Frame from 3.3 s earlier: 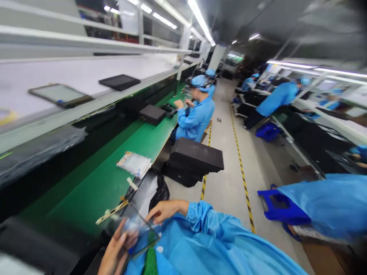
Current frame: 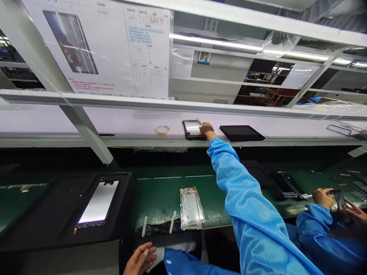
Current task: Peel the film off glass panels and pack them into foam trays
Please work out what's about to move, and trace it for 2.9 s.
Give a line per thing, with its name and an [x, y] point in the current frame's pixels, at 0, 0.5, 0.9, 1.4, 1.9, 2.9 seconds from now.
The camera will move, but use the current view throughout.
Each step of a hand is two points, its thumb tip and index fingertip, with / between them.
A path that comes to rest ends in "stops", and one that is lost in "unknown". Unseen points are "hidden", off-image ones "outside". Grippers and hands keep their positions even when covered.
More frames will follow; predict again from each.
gold-edged glass panel: [191, 207] [191, 207] [191, 207] [178, 208] [157, 236] outside
clear protective film: hidden hidden hidden hidden [156, 233] [166, 228]
left hand: [147, 246]/[151, 244] [142, 249]/[145, 249] [133, 259]/[137, 258] [152, 230]/[159, 236] [148, 232]/[160, 233] outside/[126, 270]
right hand: [199, 126]/[201, 126] [186, 227]/[181, 210] [184, 228]/[179, 215] [180, 227]/[173, 215] outside/[139, 258] [186, 240]/[194, 230]

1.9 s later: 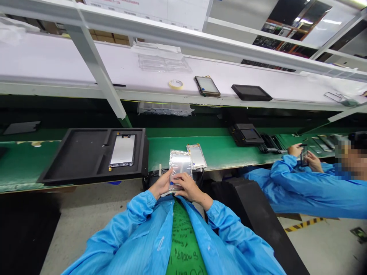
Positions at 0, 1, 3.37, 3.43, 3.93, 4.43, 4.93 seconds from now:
gold-edged glass panel: [180, 170] [164, 191] [163, 195] [162, 193] [206, 121] [210, 80] [210, 81]
clear protective film: [180, 168] [191, 163] hidden hidden hidden hidden hidden
left hand: [174, 168]/[182, 169] [156, 192]/[165, 186] [166, 196]/[166, 198] [167, 191]/[167, 192] [180, 173]/[181, 171] [158, 185]/[161, 184] [120, 190]/[125, 190]
right hand: [174, 196]/[171, 181] [210, 167]/[213, 163] [183, 180]/[182, 183] [182, 179]/[180, 183] [221, 122]/[219, 118] [220, 75]/[219, 81] [172, 140]/[171, 134]

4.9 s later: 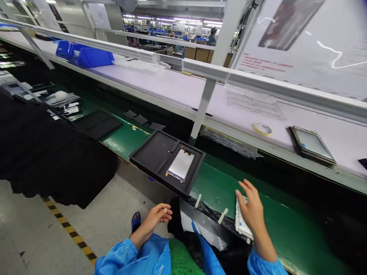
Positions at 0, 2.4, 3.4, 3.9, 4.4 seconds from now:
silver-backed display panels: hidden [140, 111] [106, 125] [126, 132] [155, 148]
left hand: [170, 208]/[171, 209] [139, 112]/[139, 113] [105, 115]/[111, 117] [123, 124]/[129, 125] [133, 127]/[135, 130]
right hand: [239, 192]/[238, 183] [150, 106]/[151, 103] [105, 123]/[121, 123] [130, 136]/[141, 137] [158, 149]/[165, 149]

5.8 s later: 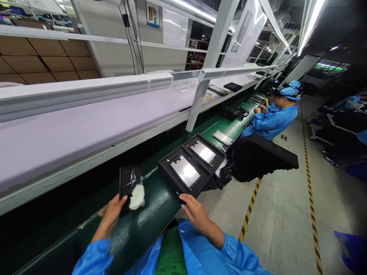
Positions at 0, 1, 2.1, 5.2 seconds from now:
black display panel: hidden [203, 151] [217, 151] [217, 151]
right hand: [183, 206]/[178, 197] [208, 149]/[206, 144] [191, 202]/[183, 197] unknown

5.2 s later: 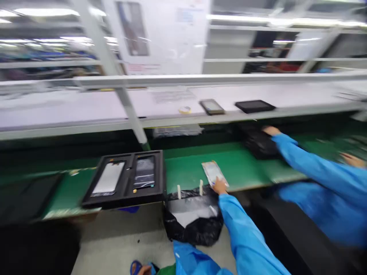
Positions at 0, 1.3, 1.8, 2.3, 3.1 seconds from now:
gold-edged glass panel: [214, 173] [222, 179] [203, 217] [198, 218] [204, 239]
clear protective film: hidden hidden [202, 214] [197, 215] [214, 194]

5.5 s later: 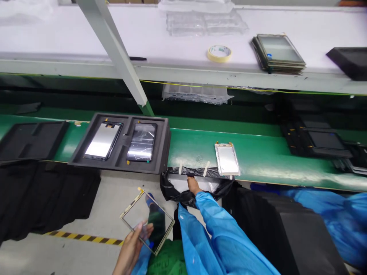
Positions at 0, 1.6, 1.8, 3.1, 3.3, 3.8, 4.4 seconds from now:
gold-edged glass panel: [147, 222] [293, 39] [284, 47] stops
gold-edged glass panel: [227, 159] [227, 159] [227, 159] [228, 160] [203, 171] [188, 209] [185, 242]
clear protective film: hidden hidden hidden hidden hidden [187, 211] [201, 208]

